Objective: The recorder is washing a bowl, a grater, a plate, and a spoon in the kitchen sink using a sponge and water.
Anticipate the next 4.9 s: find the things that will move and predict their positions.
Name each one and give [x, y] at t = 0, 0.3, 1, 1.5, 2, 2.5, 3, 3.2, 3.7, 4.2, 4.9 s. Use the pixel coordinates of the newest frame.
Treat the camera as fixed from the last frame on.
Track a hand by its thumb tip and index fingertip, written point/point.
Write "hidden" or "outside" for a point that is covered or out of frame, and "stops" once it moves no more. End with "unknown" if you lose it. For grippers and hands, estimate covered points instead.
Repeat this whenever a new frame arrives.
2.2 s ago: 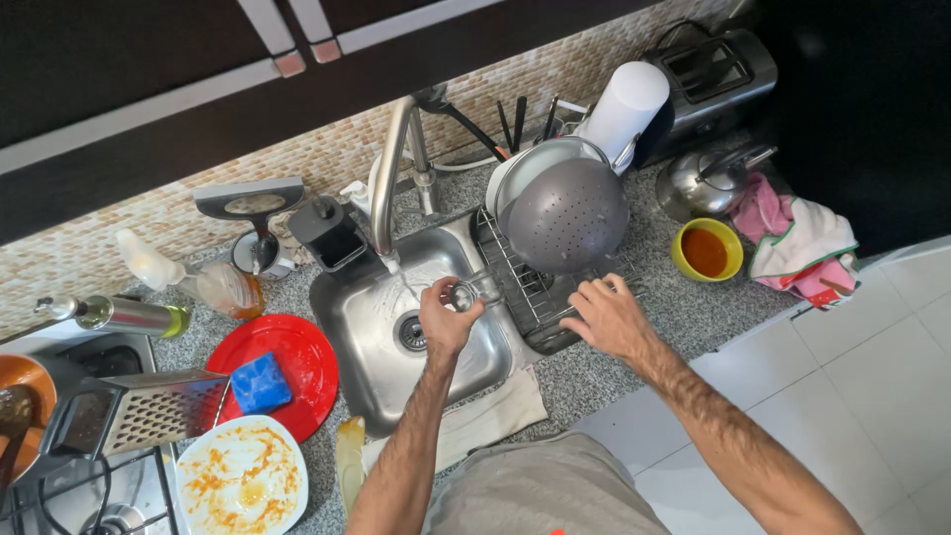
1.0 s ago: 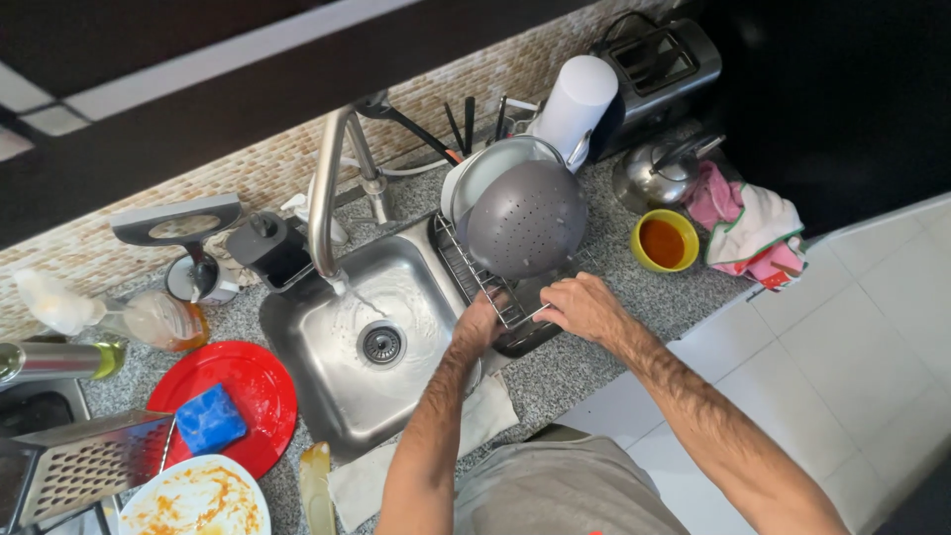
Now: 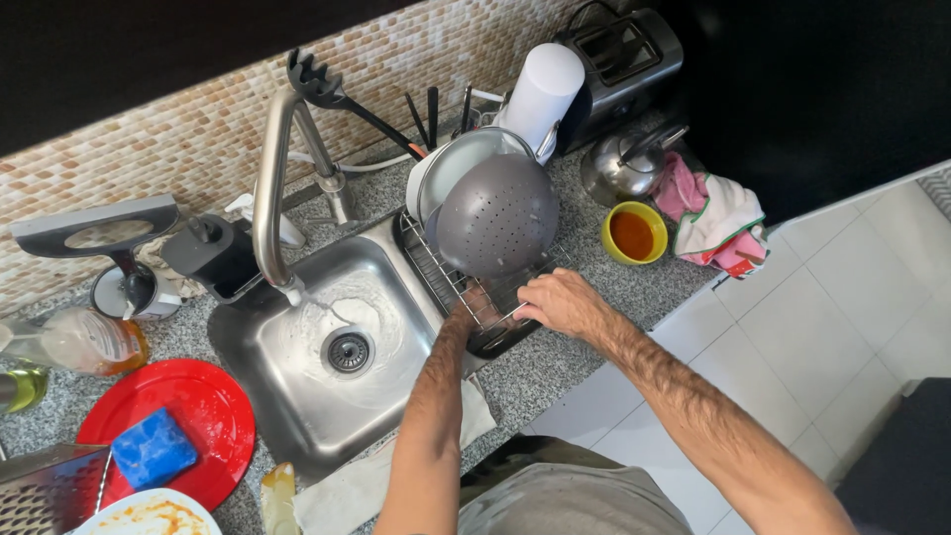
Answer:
clear glass mug: [495, 294] [502, 293] [521, 291] stops
wooden spatula: [279, 502] [279, 502] [279, 502] [291, 455] [341, 336] [327, 323] [339, 390] [310, 407] [303, 413] [298, 419] [377, 369]
blue sponge: [153, 449] [153, 449] [153, 449] [153, 449] [153, 449] [153, 449] [164, 474] [187, 463] [352, 309] [363, 338] [386, 395]
left hand: [518, 319]/[501, 292] [516, 331]/[511, 274] [340, 462]/[332, 470] [300, 478]/[283, 485] [348, 339]/[347, 348] [327, 350]/[336, 358] [337, 431]/[323, 430] [336, 457]/[312, 458] [306, 433]/[334, 436] [306, 456]/[328, 456] [373, 398]/[393, 412]
right hand: [518, 315]/[529, 308] [520, 313]/[531, 306] [403, 408]/[401, 393] [350, 442]/[355, 426] [336, 307]/[338, 304] [348, 293]/[344, 295] [199, 486]/[121, 461] [210, 475]/[146, 431] [371, 375]/[371, 358] [383, 348]/[360, 319] [385, 378]/[380, 374]

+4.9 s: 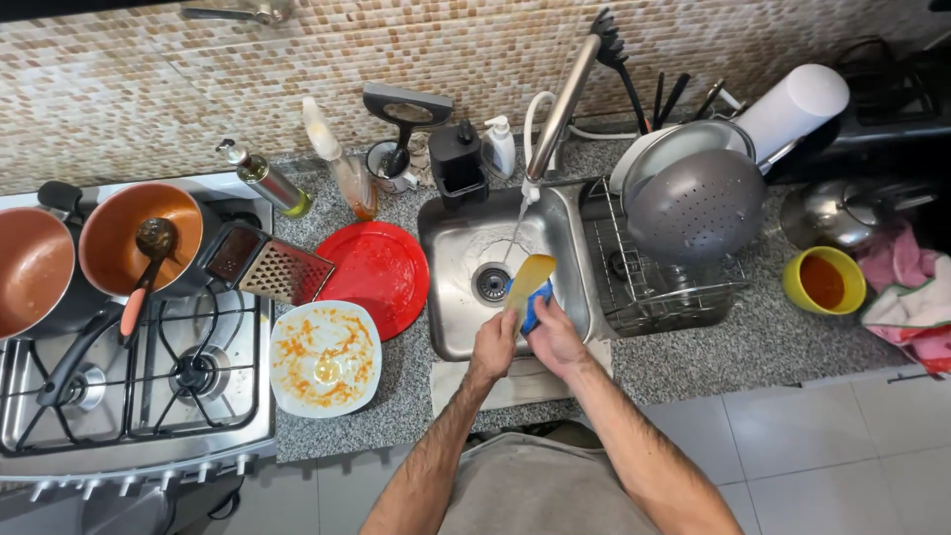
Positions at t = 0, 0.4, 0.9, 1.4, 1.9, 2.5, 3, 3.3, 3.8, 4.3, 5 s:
wooden spatula: [525, 288] [533, 299] [530, 286] [506, 284] [517, 234] [521, 235] [525, 229] [524, 230] [634, 113] [647, 101] [655, 103]
blue sponge: [535, 305] [549, 272] [529, 276] [561, 257] [571, 308] [570, 307] [565, 310] [565, 311] [569, 306] [582, 304] [591, 319]
left hand: [511, 310]/[518, 331] [528, 316]/[532, 345] [517, 303]/[525, 333] [492, 309]/[503, 327] [521, 250]/[530, 255] [516, 240]/[522, 237] [525, 236]/[527, 227] [525, 230]/[527, 225] [637, 122]/[638, 112] [641, 115]/[642, 110] [529, 201]/[544, 216]
right hand: [536, 293]/[533, 289] [539, 252]/[543, 263] [515, 253]/[523, 257] [546, 242]/[547, 261] [558, 296]/[559, 304] [556, 299]/[560, 303] [550, 303]/[556, 307] [550, 304]/[556, 309] [554, 303]/[560, 308] [568, 305]/[570, 303] [577, 311]/[579, 314]

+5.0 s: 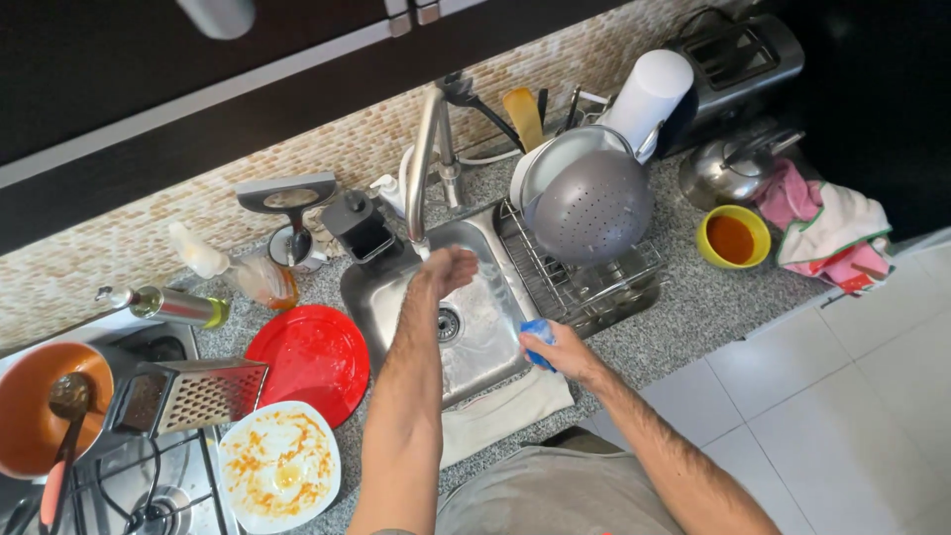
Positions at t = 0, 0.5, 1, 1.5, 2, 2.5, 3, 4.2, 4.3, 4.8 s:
blue sponge: [538, 342] [546, 346] [547, 347] [534, 343] [426, 371] [360, 376] [319, 365] stops
white squarish bowl: [279, 467] [279, 467] [279, 467] [279, 467] [279, 467] [274, 489] [288, 489] [424, 334] [426, 331] [424, 324]
left hand: [451, 244]/[470, 253] [467, 237]/[489, 243] [450, 249]/[473, 256] [439, 283]/[438, 281] [332, 379]/[340, 359] [233, 450]/[237, 436] [227, 476]/[239, 477] [383, 329]/[389, 328] [385, 328]/[388, 325] [381, 319]/[387, 317]
right hand: [521, 339]/[526, 340] [530, 340]/[535, 339] [529, 340]/[533, 342] [513, 338]/[521, 339] [415, 344]/[410, 358] [340, 406]/[356, 360] [353, 439]/[354, 432] [460, 253]/[441, 228] [453, 245]/[431, 233] [436, 246]/[422, 220]

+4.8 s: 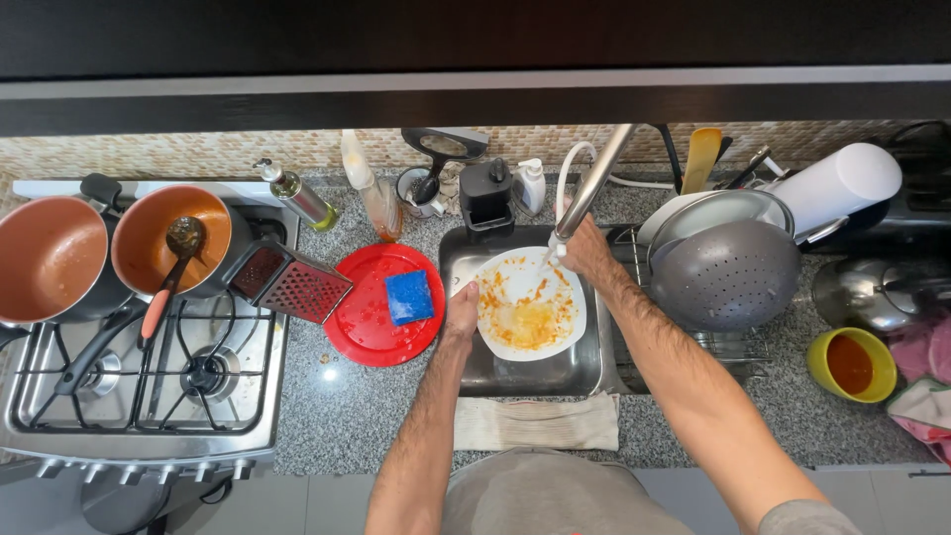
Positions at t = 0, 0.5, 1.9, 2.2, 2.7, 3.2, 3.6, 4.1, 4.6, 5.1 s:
white squarish bowl: [526, 303] [523, 302] [534, 288] [557, 300] [557, 279] [546, 265] [538, 268] [550, 275] [542, 271] [523, 270]
left hand: [478, 282]/[480, 282] [475, 280]/[480, 281] [476, 267]/[485, 271] [479, 296]/[489, 299] [495, 296]/[502, 293] [494, 269]/[501, 262] [483, 252]/[497, 256] [499, 258]/[517, 264] [495, 260]/[505, 258] [475, 261]/[482, 260]
right hand: [554, 237]/[554, 208] [555, 242]/[549, 210] [579, 282]/[573, 275] [588, 273]/[591, 275] [602, 262]/[597, 255] [594, 271]/[593, 255] [578, 278]/[586, 264] [529, 308]/[556, 268] [511, 328]/[522, 285] [520, 359]/[517, 316]

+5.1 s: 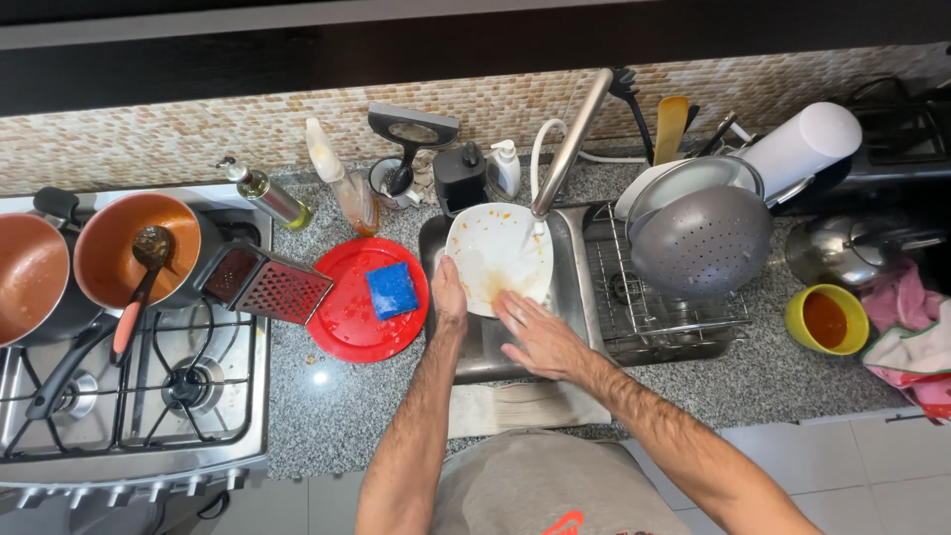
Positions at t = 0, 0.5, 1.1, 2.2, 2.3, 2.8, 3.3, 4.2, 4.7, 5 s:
white squarish bowl: [499, 259] [500, 269] [510, 286] [532, 272] [534, 269] [498, 271] [493, 272] [505, 290] [505, 287] [515, 298]
left hand: [449, 253]/[457, 252] [451, 258]/[458, 256] [456, 262]/[473, 274] [462, 251]/[498, 271] [463, 250]/[497, 269] [460, 256]/[470, 264] [448, 254]/[458, 267] [485, 315]/[468, 300] [482, 296]/[471, 286] [488, 290]/[486, 282]
right hand: [503, 348]/[496, 305] [504, 337]/[501, 293] [511, 318]/[521, 273] [503, 319]/[498, 267] [487, 336]/[480, 282] [539, 290]/[528, 279] [512, 217]/[509, 228] [547, 296]/[547, 300] [538, 303]/[529, 276] [520, 304]/[498, 262]

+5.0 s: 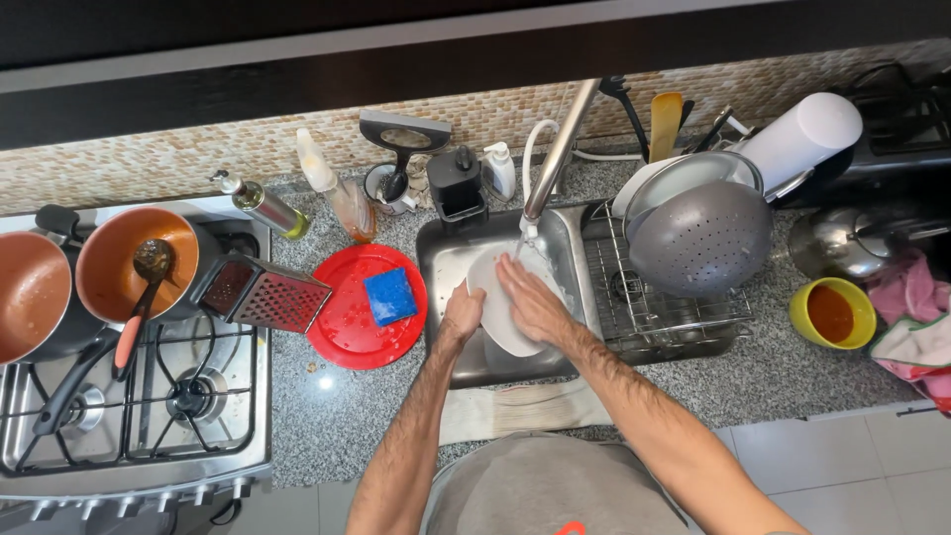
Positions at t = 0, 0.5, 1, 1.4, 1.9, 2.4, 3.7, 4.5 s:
white squarish bowl: [514, 299] [521, 291] [518, 286] [521, 281] [525, 276] [532, 271] [520, 271] [497, 264]
left hand: [486, 292]/[485, 283] [480, 260]/[487, 275] [477, 254]/[486, 275] [477, 252]/[491, 274] [479, 248]/[493, 269] [491, 241]/[501, 269] [481, 238]/[494, 268] [463, 237]/[470, 251]
right hand: [520, 305]/[497, 263] [518, 309]/[486, 265] [534, 307]/[505, 268] [529, 313]/[489, 279] [530, 305]/[497, 282] [536, 285]/[505, 266] [544, 272]/[521, 239] [549, 303]/[539, 261]

